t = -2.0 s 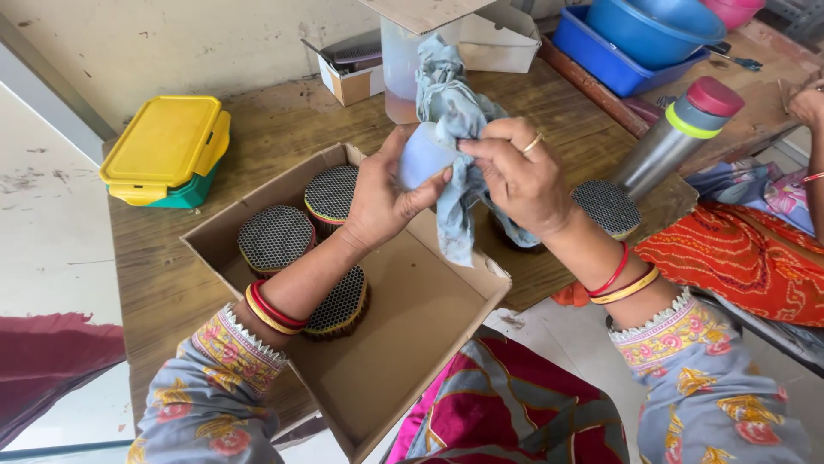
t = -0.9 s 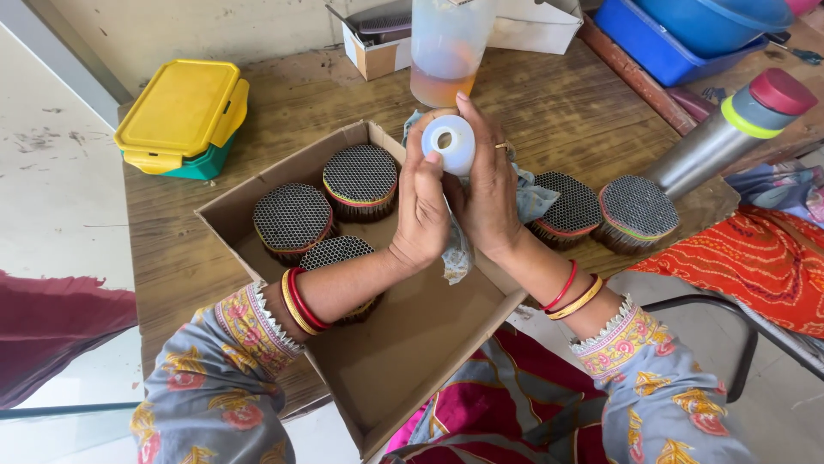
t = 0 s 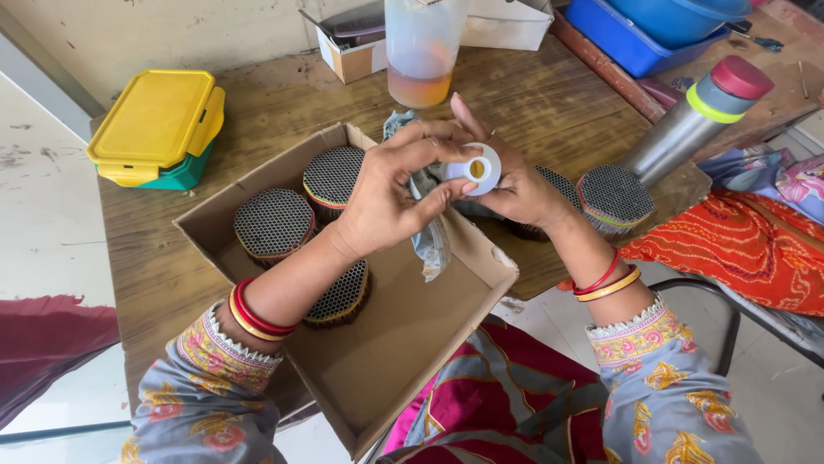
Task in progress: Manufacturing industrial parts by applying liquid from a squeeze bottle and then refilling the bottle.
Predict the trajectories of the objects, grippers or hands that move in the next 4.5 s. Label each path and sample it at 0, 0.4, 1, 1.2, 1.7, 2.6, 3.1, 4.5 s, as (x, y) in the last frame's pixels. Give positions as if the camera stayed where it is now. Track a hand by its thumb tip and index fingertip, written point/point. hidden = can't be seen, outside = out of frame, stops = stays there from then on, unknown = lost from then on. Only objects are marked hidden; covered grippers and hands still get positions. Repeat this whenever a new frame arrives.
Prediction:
small translucent squeeze bottle: (472, 171) (484, 196) (506, 182) (491, 183) (530, 191) (486, 244) (509, 210) (500, 203)
left hand: (455, 193)/(469, 154) (443, 198)/(463, 174) (495, 246)/(479, 171) (471, 195)/(459, 158) (462, 214)/(457, 192) (483, 192)/(460, 183) (433, 161)/(434, 127) (413, 96)/(435, 97)
right hand: (460, 189)/(452, 124) (466, 207)/(444, 133) (476, 191)/(483, 123) (480, 190)/(473, 137) (490, 166)/(514, 120) (449, 243)/(473, 185) (473, 215)/(511, 169) (499, 195)/(521, 148)

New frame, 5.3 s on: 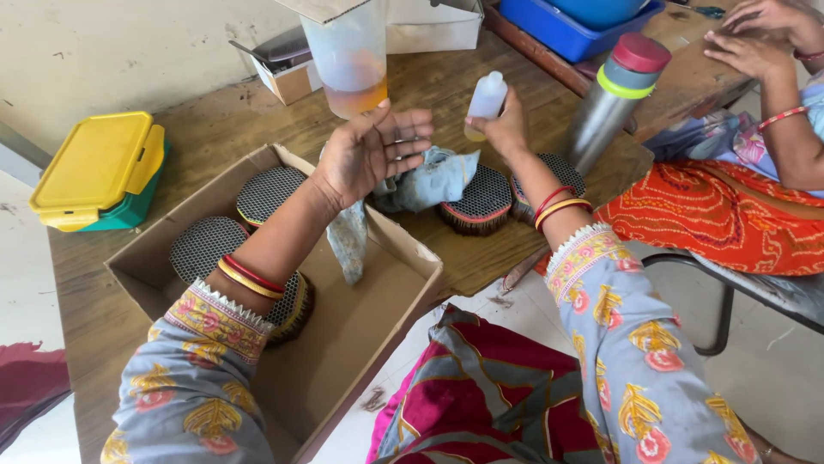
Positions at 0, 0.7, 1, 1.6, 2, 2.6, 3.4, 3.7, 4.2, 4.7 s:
small translucent squeeze bottle: (484, 106) (505, 63) stops
left hand: (382, 98)/(428, 115) (506, 171)/(513, 125) (482, 129)/(528, 88) (418, 97)/(543, 76) (420, 129)/(548, 131) (530, 132)/(596, 113) (524, 199)/(554, 193) (528, 204)/(586, 184) (521, 237)/(550, 192) (464, 168)/(508, 147)
right hand: (469, 116)/(494, 79) (543, 50)/(505, 81) (537, 77)/(508, 56) (535, 71)/(529, 16) (583, 56)/(531, 110) (565, 131)/(545, 71) (566, 164)/(540, 210) (519, 203)/(504, 150) (489, 182)/(662, 110) (438, 291)/(451, 200)

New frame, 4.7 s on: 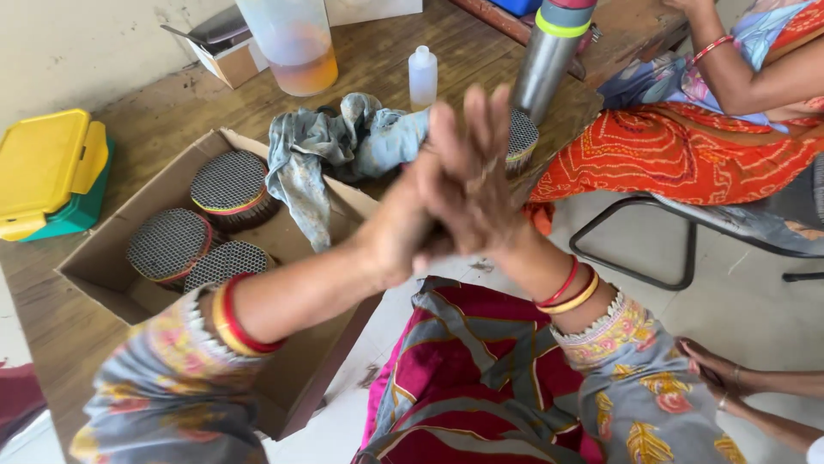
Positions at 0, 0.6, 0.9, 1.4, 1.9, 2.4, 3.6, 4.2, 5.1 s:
small translucent squeeze bottle: (422, 79) (430, 74) (425, 69) (452, 64) (465, 72) (459, 74) (474, 63) (465, 57) (447, 72)
left hand: (434, 141)/(477, 122) (368, 90)/(366, 61) (432, 58)/(430, 30) (510, 269)/(503, 263) (466, 82)/(449, 33) (437, 90)/(431, 100) (424, 94)/(428, 97) (428, 90)/(432, 99) (477, 265)/(550, 244)
right hand: (416, 269)/(423, 170) (422, 79)/(428, 55) (430, 91)/(411, 36) (455, 75)/(444, 20) (457, 97)/(455, 25) (445, 92)/(456, 15) (450, 99)/outside (445, 95)/outside (457, 82)/outside

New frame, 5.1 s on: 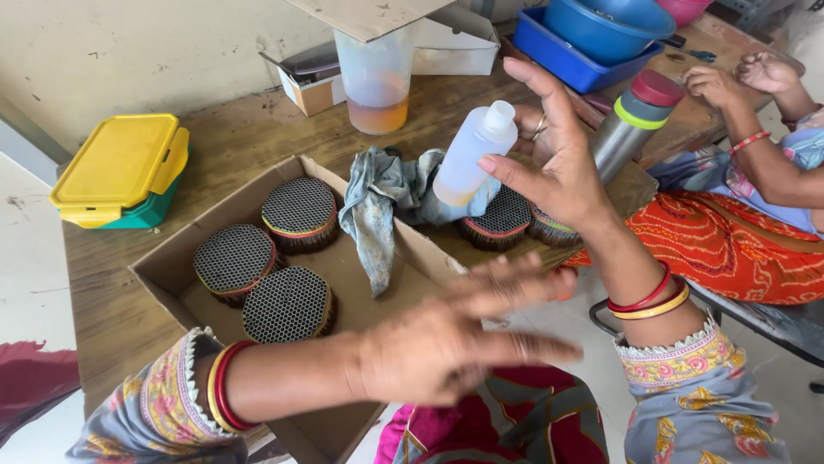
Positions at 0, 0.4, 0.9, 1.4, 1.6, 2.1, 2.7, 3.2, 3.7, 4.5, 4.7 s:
small translucent squeeze bottle: (474, 155) (448, 168) (410, 156) (426, 188) (417, 187) (420, 181) (335, 116) (329, 135) (334, 141) (351, 143) (344, 122)
clear plastic measuring jug: (376, 80) (376, 80) (376, 80) (376, 80) (376, 80) (376, 80) (376, 80) (376, 80) (376, 80) (411, 19) (402, 42)
square beige board: (371, 13) (371, 13) (371, 13) (371, 13) (371, 13) (371, 13) (371, 13) outside (443, 25) (516, 112) (516, 112)
left hand: (493, 353)/(568, 352) (470, 209)/(445, 125) (440, 192)/(427, 139) (440, 213)/(427, 155) (431, 217)/(427, 164) (435, 211)/(427, 151) (388, 142)/(374, 125) (358, 141)/(330, 116) (359, 146)/(334, 125) (380, 164)/(357, 131) (373, 145)/(346, 106)
right hand: (484, 162)/(516, 69) (463, 174)/(470, 112) (459, 179)/(489, 171) (440, 177)/(479, 130) (436, 188)/(471, 125) (437, 178)/(461, 97) (423, 138)/(448, 51) (412, 25)/(420, 8) unknown

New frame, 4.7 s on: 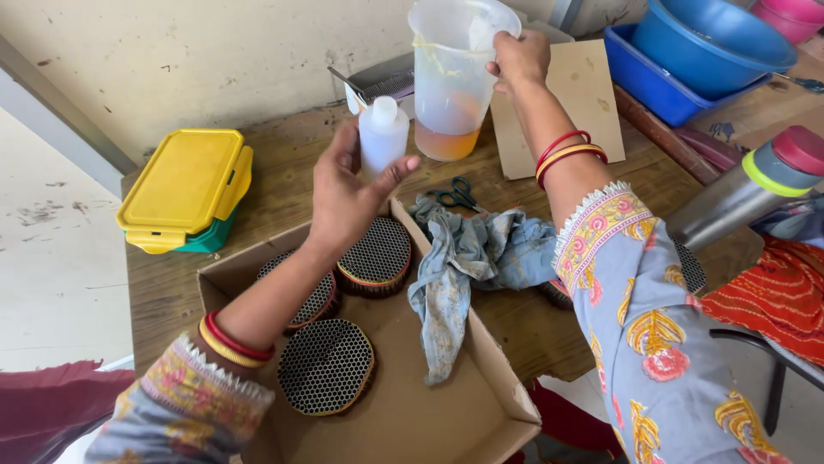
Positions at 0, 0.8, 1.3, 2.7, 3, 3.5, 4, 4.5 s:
small translucent squeeze bottle: (382, 140) (407, 143) (409, 151) (413, 156) stops
clear plastic measuring jug: (457, 75) hidden hidden (475, 10) (476, 12) (479, 6) outside outside
left hand: (413, 165)/(385, 122) (428, 165)/(397, 118) (430, 175)/(402, 128) (436, 181)/(407, 134) stops
right hand: (499, 34)/(494, 46) outside outside outside outside outside outside outside

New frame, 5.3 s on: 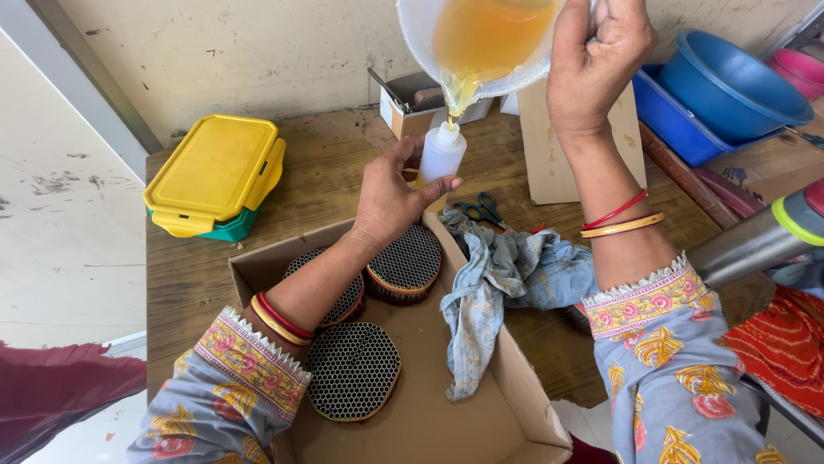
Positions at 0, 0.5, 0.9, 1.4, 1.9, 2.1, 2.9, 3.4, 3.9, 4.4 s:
clear plastic measuring jug: (483, 26) (484, 32) (487, 34) (484, 37) (484, 41) (484, 42) (485, 40) (492, 35) (489, 38) (475, 75)
right hand: outside/(579, 10) outside/(581, 20) outside/(583, 24) (578, 3)/(580, 26) (576, 11)/(573, 18) (576, 11)/(573, 17) (574, 8)/(570, 7) (574, 10)/outside (563, 29)/outside (537, 59)/(534, 28)

